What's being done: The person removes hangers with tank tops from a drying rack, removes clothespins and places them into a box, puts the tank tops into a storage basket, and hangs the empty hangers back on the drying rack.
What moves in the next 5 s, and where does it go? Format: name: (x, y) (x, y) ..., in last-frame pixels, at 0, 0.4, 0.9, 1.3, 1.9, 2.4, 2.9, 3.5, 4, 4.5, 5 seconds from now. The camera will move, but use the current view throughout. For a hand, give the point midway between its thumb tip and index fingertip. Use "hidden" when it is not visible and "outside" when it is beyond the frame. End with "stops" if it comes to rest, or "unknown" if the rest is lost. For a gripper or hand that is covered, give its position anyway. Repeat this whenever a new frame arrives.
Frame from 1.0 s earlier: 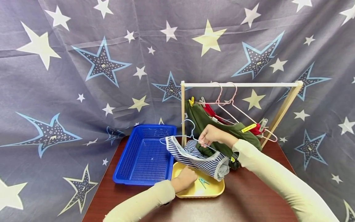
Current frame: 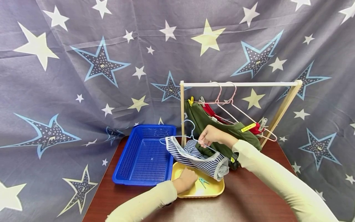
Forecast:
light blue wire hanger: (192, 138) (192, 138) (193, 139) (194, 140) (194, 140) (195, 141) (196, 141) (199, 139) (202, 138) (206, 133) (200, 128)
left hand: (187, 180) (189, 178) (183, 153) (170, 136) (168, 139) (165, 141) (161, 142) (158, 142) (157, 141) (156, 142) (159, 143)
right hand: (195, 143) (195, 143) (197, 143) (198, 144) (198, 145) (198, 146) (199, 146) (202, 144) (205, 143) (208, 138) (202, 134)

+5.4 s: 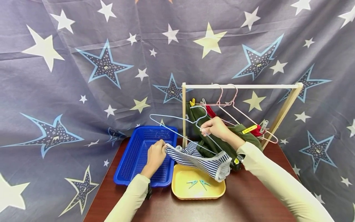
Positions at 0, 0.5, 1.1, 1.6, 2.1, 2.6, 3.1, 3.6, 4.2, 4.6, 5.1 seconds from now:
navy and white striped tank top: (199, 161) (200, 162) (204, 163) (204, 159) (202, 152) (199, 146) (197, 141) (195, 139) (192, 136) (188, 132) (186, 128)
light blue wire hanger: (195, 125) (193, 123) (199, 128) (208, 133) (212, 134) (214, 134) (216, 134) (218, 133) stops
left hand: (161, 145) (165, 144) (172, 136) (177, 124) (180, 115) (179, 107) (177, 101) (172, 98) (169, 93) (164, 87) (158, 81)
right hand: (197, 131) (193, 128) (201, 133) (209, 138) (214, 140) (215, 140) (217, 140) (219, 139) stops

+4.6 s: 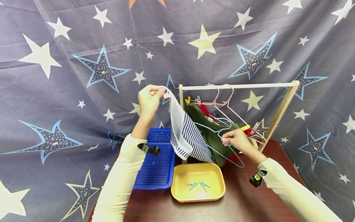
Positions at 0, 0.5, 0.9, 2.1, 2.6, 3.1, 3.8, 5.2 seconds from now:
navy and white striped tank top: (185, 133) (183, 129) (179, 125) (160, 115) (156, 116) (151, 118) (131, 115) (148, 123)
left hand: (160, 90) (154, 84) (150, 75) (129, 42) (119, 46) (111, 54) (80, 44) (120, 71)

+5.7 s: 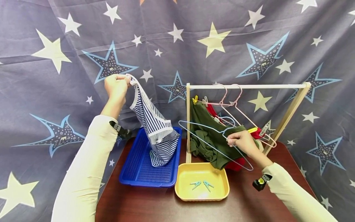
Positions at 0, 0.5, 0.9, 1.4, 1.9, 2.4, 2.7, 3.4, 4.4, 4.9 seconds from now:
navy and white striped tank top: (156, 128) (152, 131) (152, 138) (158, 142) (160, 145) (159, 148) stops
left hand: (127, 77) (123, 87) (138, 98) (156, 107) (160, 116) (150, 125) (147, 130) (149, 142) (162, 155) (162, 158)

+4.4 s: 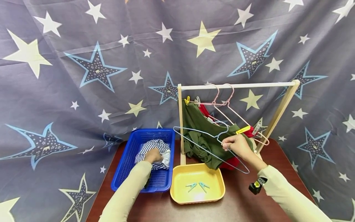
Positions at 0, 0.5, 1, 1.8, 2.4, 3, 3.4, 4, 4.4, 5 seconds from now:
light blue wire hanger: (216, 139) (216, 139) (215, 139) (217, 131) (224, 121) (265, 105) (295, 105) (318, 114) (304, 109) (287, 105)
left hand: (156, 158) (156, 161) (156, 157) (169, 153) stops
right hand: (217, 144) (216, 144) (215, 145) (218, 137) (225, 128) (262, 111) (290, 111) (315, 118) (306, 113) (291, 106)

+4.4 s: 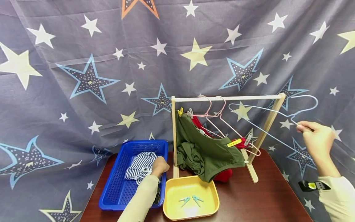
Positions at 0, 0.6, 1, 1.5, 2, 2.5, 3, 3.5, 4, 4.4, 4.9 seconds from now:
light blue wire hanger: (291, 119) (275, 115) (272, 117) (269, 118) (264, 116) (264, 117) (268, 116) stops
right hand: (293, 123) (279, 116) (276, 119) (271, 121) (265, 120) (265, 120) (268, 114) (234, 114) (210, 118) (204, 120) (202, 121)

